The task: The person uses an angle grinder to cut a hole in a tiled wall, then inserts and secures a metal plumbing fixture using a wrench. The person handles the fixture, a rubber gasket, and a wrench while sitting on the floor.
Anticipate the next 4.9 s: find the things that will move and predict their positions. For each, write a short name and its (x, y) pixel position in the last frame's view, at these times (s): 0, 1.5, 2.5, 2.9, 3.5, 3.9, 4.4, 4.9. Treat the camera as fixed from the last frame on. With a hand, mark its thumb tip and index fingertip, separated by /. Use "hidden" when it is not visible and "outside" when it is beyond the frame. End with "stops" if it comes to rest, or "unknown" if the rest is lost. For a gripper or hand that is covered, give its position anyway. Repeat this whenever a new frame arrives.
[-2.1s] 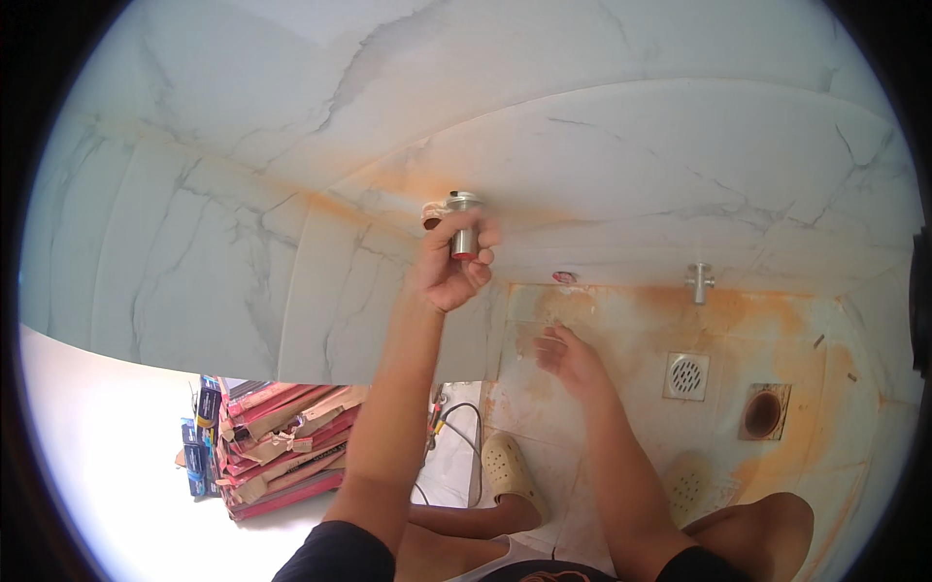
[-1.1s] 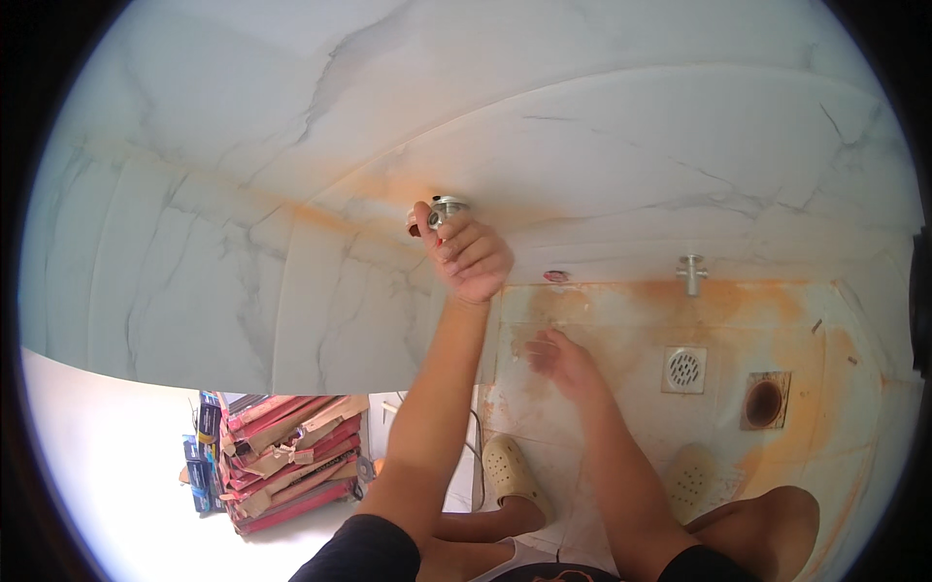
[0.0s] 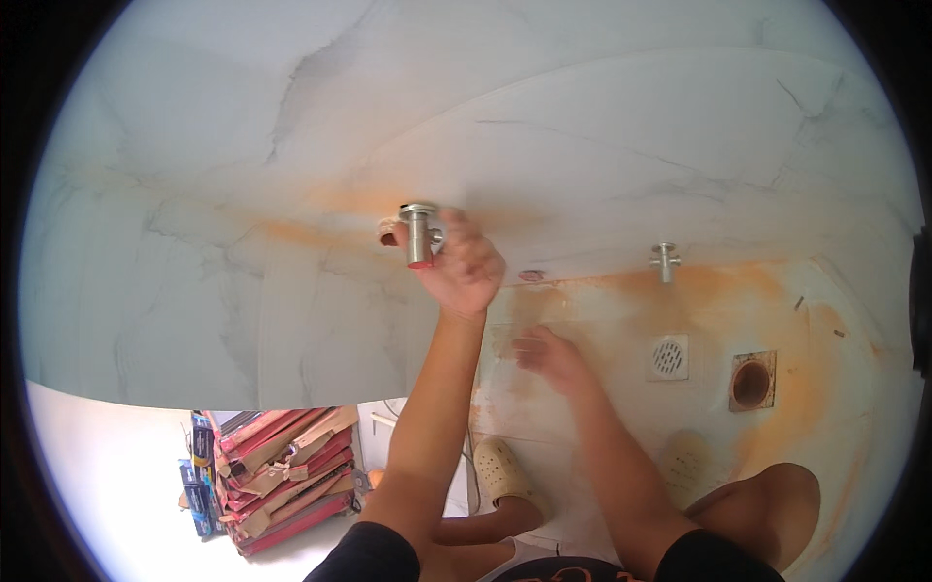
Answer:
left hand: (402, 229)/(442, 223) (374, 217)/(432, 219) (412, 210)/(455, 226) (388, 233)/(393, 235) (389, 224)/(384, 230) (415, 223)/(431, 220) (434, 227)/(449, 234) (442, 236)/(442, 252)
right hand: (536, 325)/(524, 334) (525, 324)/(512, 332) (512, 319)/(501, 330) (530, 324)/(517, 335) (531, 325)/(518, 334) (527, 327)/(515, 338) (530, 322)/(516, 332) (516, 320)/(505, 330)

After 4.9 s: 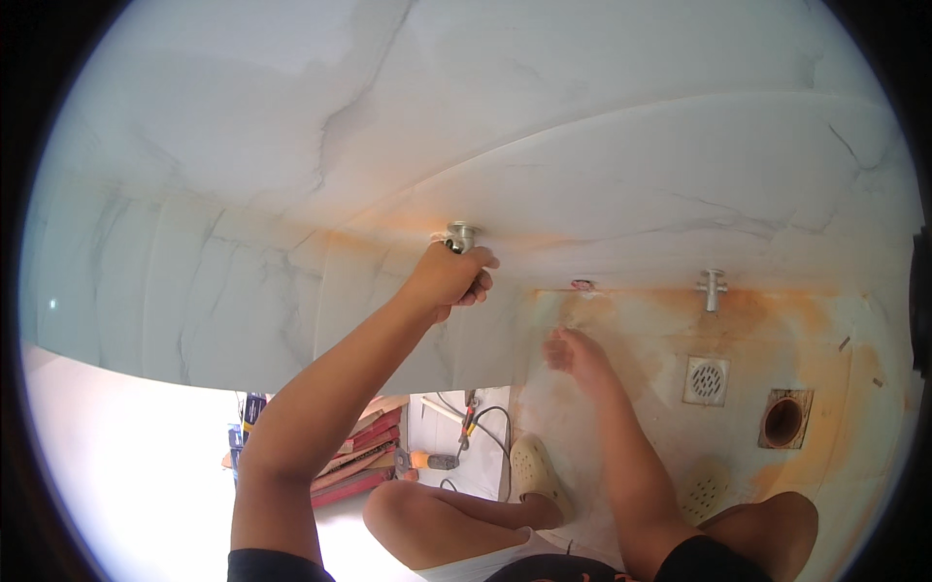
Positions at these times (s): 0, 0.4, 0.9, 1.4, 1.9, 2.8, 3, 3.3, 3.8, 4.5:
wrench with red and black handle: (469, 418) (469, 418) (469, 418) (469, 418) (469, 418) (472, 409) (475, 410) (436, 429) (534, 330) (600, 390)
left hand: (491, 249)/(492, 263) (432, 234)/(472, 240) (469, 228)/(481, 261) (498, 244)/(477, 274) (471, 222)/(497, 262) (478, 417)/(472, 418) (484, 418)/(477, 414) (455, 431)/(445, 420) (507, 313)/(532, 322) (480, 217)/(468, 227)
right hand: (563, 328)/(552, 336) (577, 324)/(562, 333) (570, 330)/(557, 338) (553, 325)/(541, 333) (558, 323)/(546, 331) (588, 379)/(594, 380) (585, 373)/(589, 373) (541, 390)/(551, 387) (551, 343)/(561, 335) (604, 366)/(611, 365)

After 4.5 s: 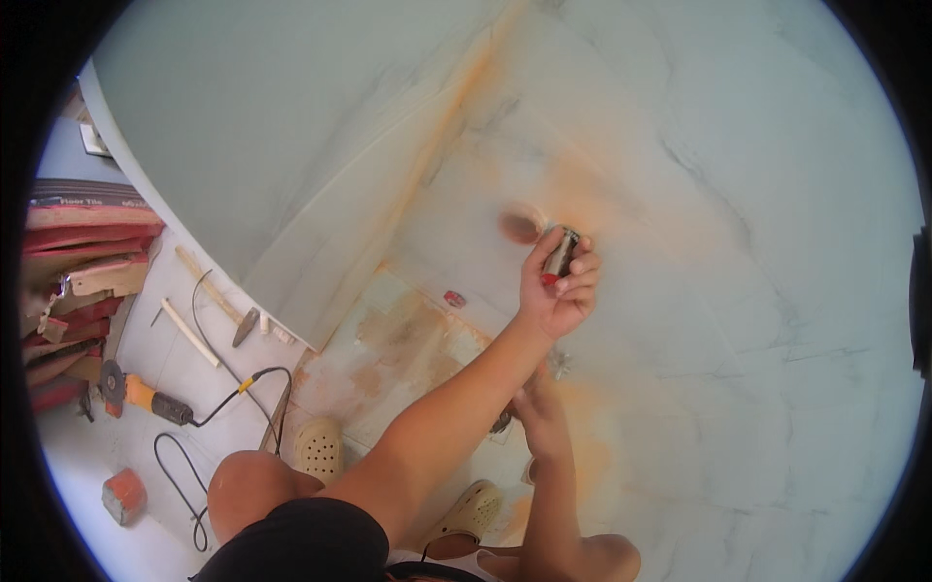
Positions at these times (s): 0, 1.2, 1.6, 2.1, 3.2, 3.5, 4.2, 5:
wrench with red and black handle: (513, 407) (570, 416) (600, 230) (540, 223) (486, 177) (521, 169) (588, 214) (615, 235)
left hand: (556, 230)/(579, 244) (578, 254)/(571, 270) (503, 215)/(565, 275) (526, 234)/(528, 235) (528, 243)/(528, 238) (529, 240)/(535, 242) (514, 222)/(532, 242) (532, 224)/(550, 241)
right hand: (516, 389)/(508, 388) (557, 426)/(561, 426) (634, 234)/(637, 230) (577, 212)/(594, 210) (478, 178)/(484, 166) (506, 161)/(509, 141) (607, 200)/(605, 175) (649, 238)/(660, 210)

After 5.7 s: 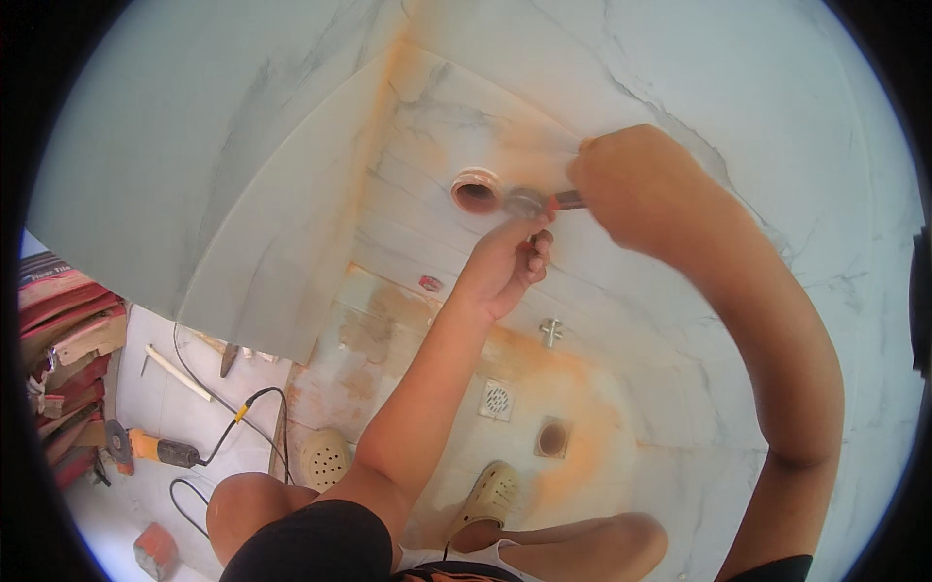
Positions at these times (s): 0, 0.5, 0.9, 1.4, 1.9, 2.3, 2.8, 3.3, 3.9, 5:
wrench with red and black handle: (572, 199) (574, 221) (575, 222) (579, 232) (576, 240) (571, 249) (563, 252) (552, 255) (543, 256) (536, 251)
left hand: (538, 217)/(548, 220) (544, 223)/(547, 229) (545, 228)/(546, 232) (547, 236)/(550, 235) (541, 232)/(541, 242) (537, 233)/(539, 246) (542, 239)/(537, 243) (543, 244)/(528, 246) (539, 245)/(525, 243) (534, 243)/(523, 238)
right hand: (624, 195)/(606, 188) (601, 232)/(600, 225) (588, 245)/(610, 230) (581, 253)/(602, 237) (568, 258)/(600, 251) (560, 264)/(588, 258) (549, 264)/(577, 260) (540, 268)/(557, 256) (528, 263)/(551, 261) (521, 261)/(545, 258)

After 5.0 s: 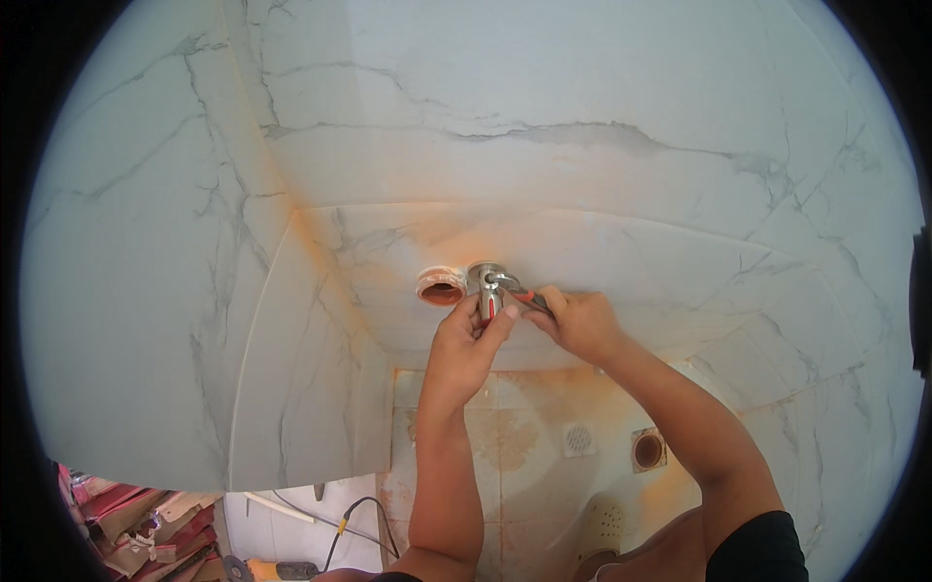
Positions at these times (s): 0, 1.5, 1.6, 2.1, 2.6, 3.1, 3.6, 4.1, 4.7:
wrench with red and black handle: (536, 301) (549, 286) (545, 297) (553, 289) (547, 289) (548, 266) (536, 260) (642, 404) (621, 490)
left hand: (515, 307)/(509, 302) (518, 316)/(497, 307) (520, 315)/(500, 307) (509, 316)/(483, 295) (496, 303)/(481, 279) (488, 294)/(480, 279) (482, 282)/(482, 268) (441, 287)/(441, 273) (465, 296)/(489, 273)
right hand: (525, 319)/(548, 304) (542, 302)/(555, 291) (536, 309)/(544, 298) (547, 300)/(553, 295) (543, 300)/(548, 291) (571, 269)/(580, 262) (560, 254)/(562, 240) (651, 411)/(660, 395) (631, 498)/(641, 483)

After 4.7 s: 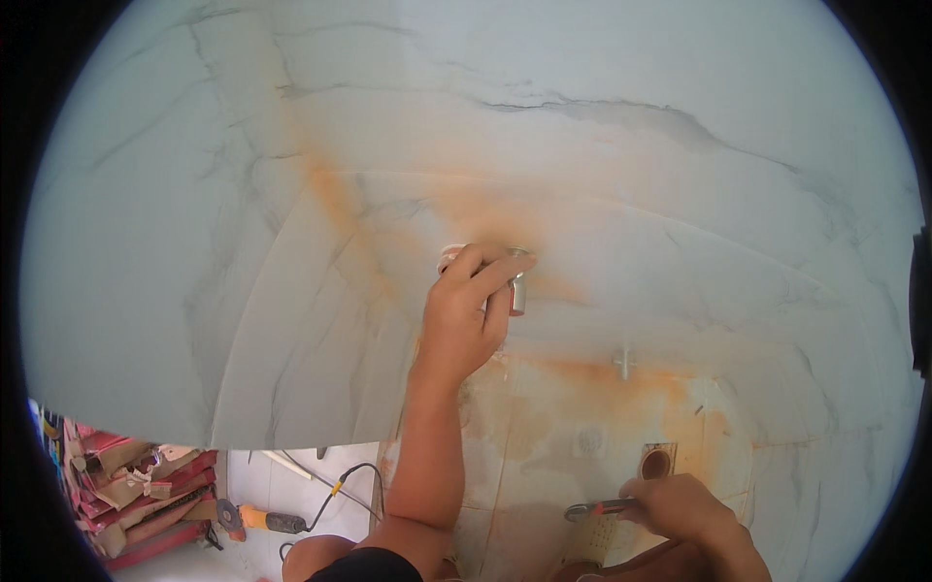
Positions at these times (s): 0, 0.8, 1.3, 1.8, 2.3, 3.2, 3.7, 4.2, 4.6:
chrome angle valve with red handle: (515, 285) (519, 304) (523, 307) (526, 311) (528, 303) (519, 276) stops
wrench with red and black handle: (616, 506) (598, 462) (591, 463) (589, 461) (594, 452) (595, 465) (497, 473) (339, 466) hidden
left hand: (492, 280)/(520, 260) (511, 309)/(527, 344) (492, 301)/(540, 348) (485, 327)/(544, 341) (532, 322)/(538, 329) (577, 351)/(573, 358) (368, 515)/(380, 518) (372, 468)/(395, 467) (361, 489)/(356, 461)
right hand: (624, 517)/(637, 503) (603, 468)/(613, 460) (598, 468)/(609, 459) (594, 467)/(606, 459) (598, 459)/(607, 451) (606, 471)/(610, 461) (509, 480)/(508, 472) (365, 482)/(349, 472) (369, 456)/(359, 464)

